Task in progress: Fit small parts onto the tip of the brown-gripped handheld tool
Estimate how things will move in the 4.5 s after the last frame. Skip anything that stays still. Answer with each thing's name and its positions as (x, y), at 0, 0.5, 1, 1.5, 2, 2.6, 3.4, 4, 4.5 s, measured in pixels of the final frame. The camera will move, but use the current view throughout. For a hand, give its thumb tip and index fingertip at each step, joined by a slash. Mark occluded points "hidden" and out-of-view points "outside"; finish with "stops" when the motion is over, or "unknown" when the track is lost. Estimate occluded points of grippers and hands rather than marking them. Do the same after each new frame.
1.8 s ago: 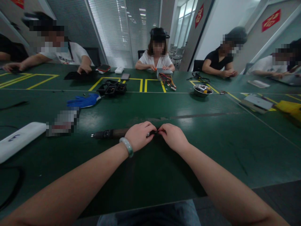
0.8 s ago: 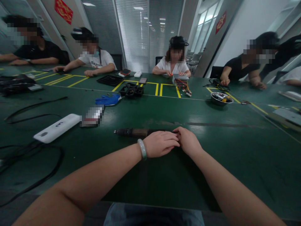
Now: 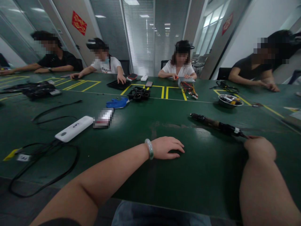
brown-gripped electric screwdriver with black cord: (216, 125) (215, 126) (210, 124) (171, 131) (161, 136) (158, 134) (156, 135) (154, 135) (153, 134)
left hand: (179, 157)/(186, 153) (178, 157)/(186, 153) (178, 157)/(185, 153) (177, 145)/(180, 129) (177, 142)/(179, 131) (174, 139)/(178, 131) (175, 142)/(181, 133) (174, 139)/(179, 133) (174, 139)/(180, 132)
right hand: (248, 140)/(247, 137) (245, 127)/(250, 126) (216, 127)/(223, 126) (181, 137)/(181, 129) (189, 142)/(192, 135) (198, 147)/(200, 144) (195, 147)/(195, 149) (196, 130)/(196, 131) (187, 136)/(185, 137)

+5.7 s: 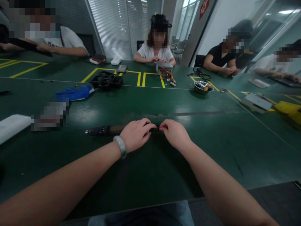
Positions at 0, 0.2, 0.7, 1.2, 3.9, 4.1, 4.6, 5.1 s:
brown-gripped electric screwdriver with black cord: (120, 130) (120, 130) (121, 130) (122, 129) (228, 125) (207, 117) (141, 123) (120, 128)
left hand: (150, 133)/(156, 128) (150, 133)/(156, 127) (150, 133)/(155, 127) (150, 133)/(154, 128) (153, 163)/(162, 158) (153, 162)/(162, 158) (147, 134)/(149, 113) (149, 133)/(150, 120)
right hand: (162, 127)/(161, 128) (161, 127)/(160, 128) (161, 127)/(160, 126) (161, 128)/(156, 119) (233, 129)/(240, 127) (212, 121)/(218, 119) (148, 127)/(150, 118) (167, 125)/(168, 122)

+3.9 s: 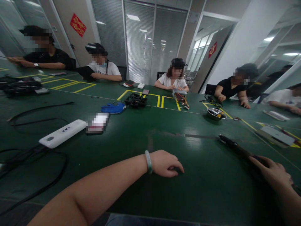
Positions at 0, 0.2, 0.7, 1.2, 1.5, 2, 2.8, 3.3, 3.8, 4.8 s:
brown-gripped electric screwdriver with black cord: (245, 154) (222, 143) (165, 138) (149, 140) stops
left hand: (177, 176)/(184, 173) (177, 175)/(184, 173) (170, 149)/(174, 132) (172, 148)/(173, 137) (169, 146)/(171, 138) (173, 148)/(175, 142) (172, 145)/(174, 143) (171, 146)/(174, 144) (172, 146)/(173, 144) (174, 145)/(173, 144)
right hand: (251, 159)/(259, 158) (228, 148)/(233, 146) (170, 143)/(172, 136) (187, 144)/(188, 142) (185, 156)/(187, 154) (184, 144)/(184, 144) (180, 148)/(179, 147) (175, 147)/(175, 147) (176, 146)/(175, 146) (176, 149)/(176, 148)

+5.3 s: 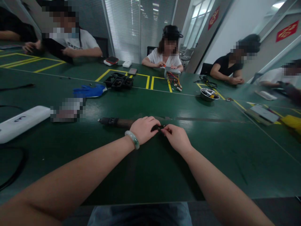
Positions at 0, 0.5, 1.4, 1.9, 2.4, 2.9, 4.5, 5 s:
brown-gripped electric screwdriver with black cord: (129, 124) (129, 124) (130, 124) (130, 124) (129, 124) (130, 125) (239, 140) (239, 140)
left hand: (159, 131)/(160, 126) (159, 130)/(159, 128) (159, 129)/(158, 128) (159, 129)/(158, 128) (159, 129)/(158, 128) (159, 130)/(158, 127) (159, 156)/(154, 153) (159, 156)/(154, 153)

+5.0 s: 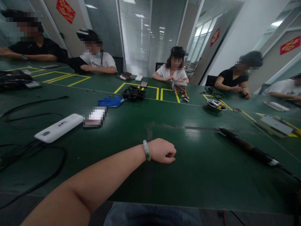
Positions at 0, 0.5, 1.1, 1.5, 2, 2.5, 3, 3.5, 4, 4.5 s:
brown-gripped electric screwdriver with black cord: (247, 147) (242, 144) (172, 126) (155, 131) (152, 130) (149, 131) (149, 132) (149, 131) (151, 131) (148, 131)
left hand: (174, 161)/(169, 158) (174, 161)/(169, 158) (177, 144)/(176, 142) (170, 131)/(172, 124) (170, 137)/(173, 128) (163, 139)/(167, 132) (168, 139)/(170, 135) stops

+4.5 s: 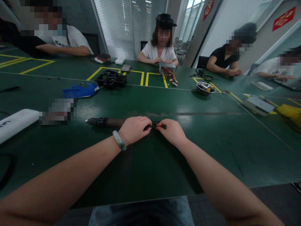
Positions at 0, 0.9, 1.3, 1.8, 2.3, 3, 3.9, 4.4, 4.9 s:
right hand: (158, 127)/(157, 127) (156, 127)/(156, 127) (155, 127)/(155, 129) (156, 129)/(156, 130) (156, 129)/(155, 129) (156, 129)/(156, 130) (156, 127)/(156, 120) (156, 127)/(154, 120) (155, 127)/(154, 127)

